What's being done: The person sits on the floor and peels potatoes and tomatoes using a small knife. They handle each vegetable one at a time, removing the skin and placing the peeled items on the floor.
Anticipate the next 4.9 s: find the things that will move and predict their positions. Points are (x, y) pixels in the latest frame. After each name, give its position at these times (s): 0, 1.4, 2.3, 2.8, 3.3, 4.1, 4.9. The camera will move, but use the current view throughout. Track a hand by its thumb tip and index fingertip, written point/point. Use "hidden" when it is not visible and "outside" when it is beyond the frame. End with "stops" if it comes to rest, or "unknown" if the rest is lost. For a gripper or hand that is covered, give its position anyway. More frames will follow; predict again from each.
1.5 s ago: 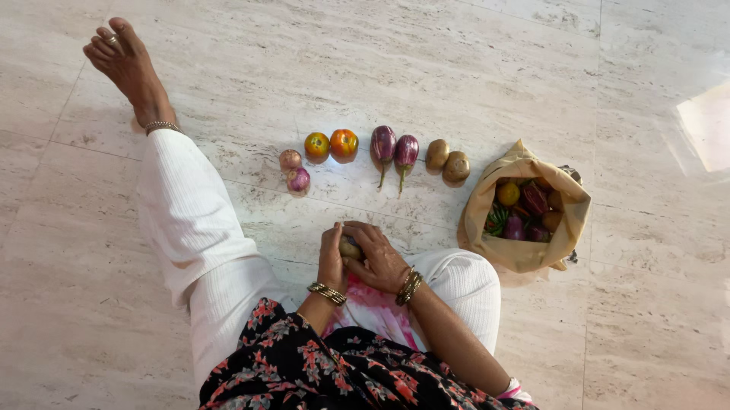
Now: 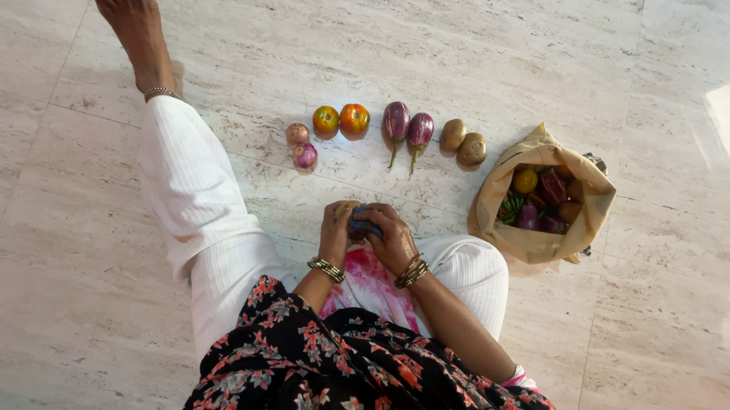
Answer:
small blue cloth: (364, 222) (380, 207) (372, 210) (372, 212) (366, 213) stops
left hand: (346, 206)/(348, 203) (380, 231)/(373, 212) (349, 208)/(351, 205) (347, 210)/(364, 207) (345, 208)/(362, 215) (340, 208)/(351, 208) (344, 210)/(357, 210)
right hand: (371, 232)/(359, 216) (378, 207)/(372, 201) (370, 213)/(365, 203) (370, 215)/(365, 205) (365, 219)/(361, 210) (362, 225)/(356, 215) (365, 220)/(360, 211)

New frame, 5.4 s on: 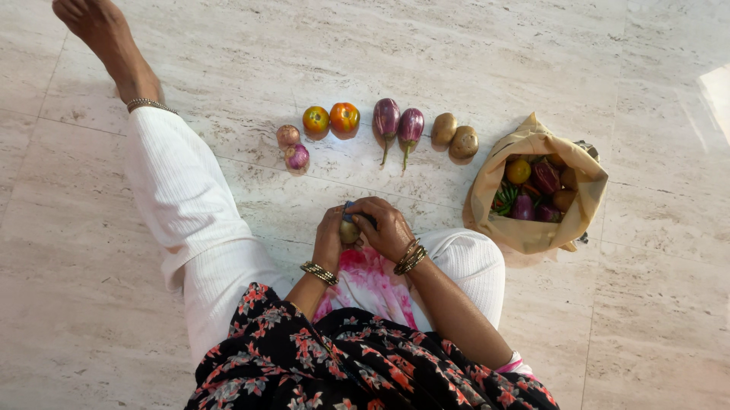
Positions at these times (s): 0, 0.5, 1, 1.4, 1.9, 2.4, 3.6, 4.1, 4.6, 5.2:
small round brown potato: (349, 230) (347, 231) (342, 224) (347, 227) (344, 226) (347, 217) (468, 104) (466, 103) (473, 105) (473, 105)
small blue cloth: (357, 212) (353, 214) (354, 215) (356, 209) (356, 210) hidden hidden (463, 119) (401, 174) (407, 212)
left hand: (337, 209)/(350, 211) (333, 209)/(343, 212) (328, 208)/(339, 213) (336, 208)/(344, 204) (331, 206)/(346, 210) (350, 214)/(350, 206) (366, 220)/(367, 212) (370, 222)/(370, 214) (369, 229)/(369, 219) (362, 241)/(356, 230)
right hand: (357, 218)/(352, 209) (354, 224)/(349, 214) (353, 219)/(349, 211) (358, 215)/(352, 206) (357, 216)/(351, 204) (347, 232)/(344, 200) (459, 104)/(478, 91) (476, 114)/(477, 95) (404, 161)/(400, 145) (395, 226)/(403, 207)

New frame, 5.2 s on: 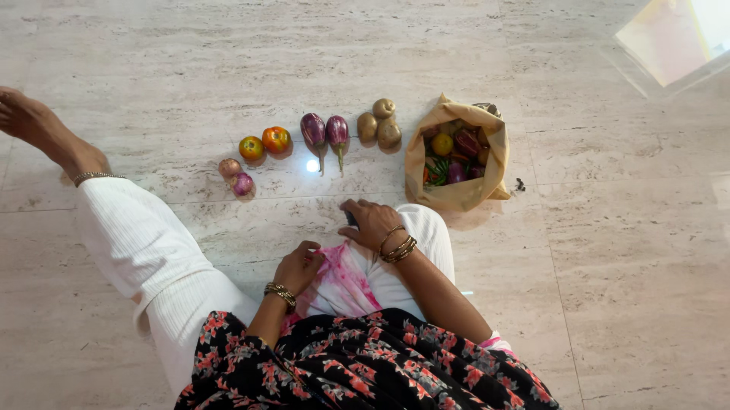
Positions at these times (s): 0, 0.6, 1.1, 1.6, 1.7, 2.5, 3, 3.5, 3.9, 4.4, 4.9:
large oblong brown potato: hidden hidden hidden hidden hidden hidden hidden (315, 277) (324, 274) (315, 257) (319, 255)
small blue cloth: (350, 216) (387, 189) hidden hidden hidden hidden (440, 159) (316, 265) (336, 244) (329, 245) (326, 242)
left hand: (323, 256)/(317, 248) (358, 297)/(355, 283) (351, 287)/(350, 284) (351, 278)/(349, 290) (353, 278)/(349, 290) (354, 278)/(349, 292) (346, 268)/(352, 267) (296, 249)/(321, 250) (322, 256)/(324, 250) (321, 254)/(313, 246) (324, 246)/(313, 244)
right hand: (343, 232)/(347, 213) (397, 196)/(382, 188) (461, 156)/(475, 140) (495, 152)/(501, 146) (495, 156)/(503, 153) (482, 140)/(496, 131) (427, 156)/(431, 152) (303, 276)/(302, 255) (339, 240)/(330, 219) (332, 251)/(324, 238) (331, 247)/(321, 236)

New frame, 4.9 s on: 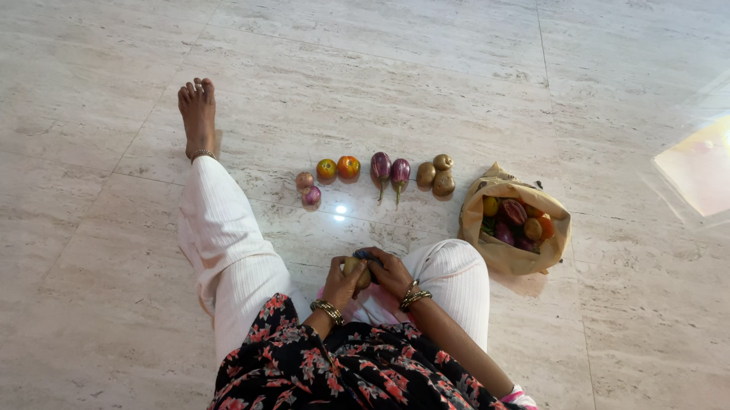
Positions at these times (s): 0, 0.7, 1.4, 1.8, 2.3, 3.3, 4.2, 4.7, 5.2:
left hand: (363, 262)/(352, 261) (365, 261)/(348, 249) (367, 265)/(349, 262) (363, 262)/(357, 246) (364, 263)/(356, 264) (352, 260)/(358, 264) (369, 265)/(358, 271) (367, 267)/(360, 264) (360, 264)/(359, 264)

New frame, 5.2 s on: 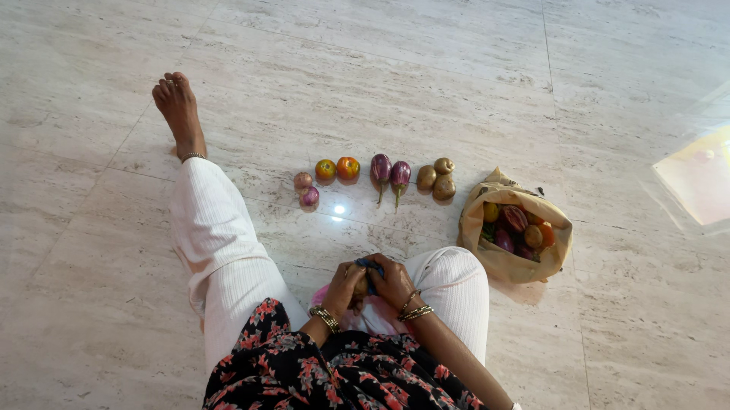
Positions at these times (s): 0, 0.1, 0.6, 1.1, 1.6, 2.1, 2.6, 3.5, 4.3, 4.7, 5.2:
large oblong brown potato: (357, 280) (353, 277) (345, 267) (347, 266) (349, 268) stops
left hand: (361, 268)/(360, 268) (354, 261)/(350, 263) (347, 258)/(345, 256) (348, 257)/(345, 257) (347, 258)/(345, 256) (350, 262)/(347, 254) (353, 262)/(352, 253) (359, 267)/(351, 256) (356, 267)/(350, 257) (359, 265)/(348, 262) (365, 271)/(353, 259)

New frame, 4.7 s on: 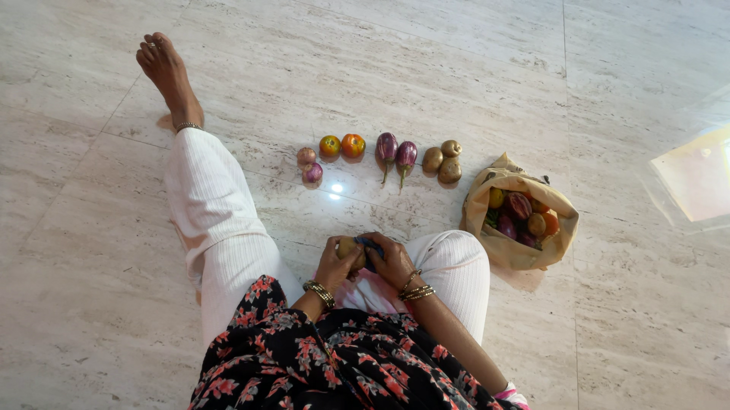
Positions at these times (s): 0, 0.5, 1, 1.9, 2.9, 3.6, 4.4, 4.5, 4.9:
large oblong brown potato: (350, 253) (354, 252) (351, 250) (355, 235) (444, 145) (446, 146) (459, 147) stops
small blue cloth: (370, 246) (369, 246) (369, 245) hidden (455, 163) (461, 162) (388, 246) (389, 245) (476, 212)
left hand: (361, 247)/(349, 242) (367, 252)/(355, 240) (362, 251)/(354, 241) (345, 241)/(340, 228) (370, 257)/(376, 259) (374, 265)/(376, 259) (371, 269)/(370, 259) (369, 270)/(368, 261) (367, 272)/(365, 263)
right hand: (370, 250)/(363, 236) (371, 248)/(364, 234) (370, 248)/(364, 234) (349, 249)/(350, 224) (446, 147)/(459, 144) (450, 154)/(463, 148) (391, 248)/(385, 239) (394, 247)/(383, 235) (473, 211)/(474, 200)

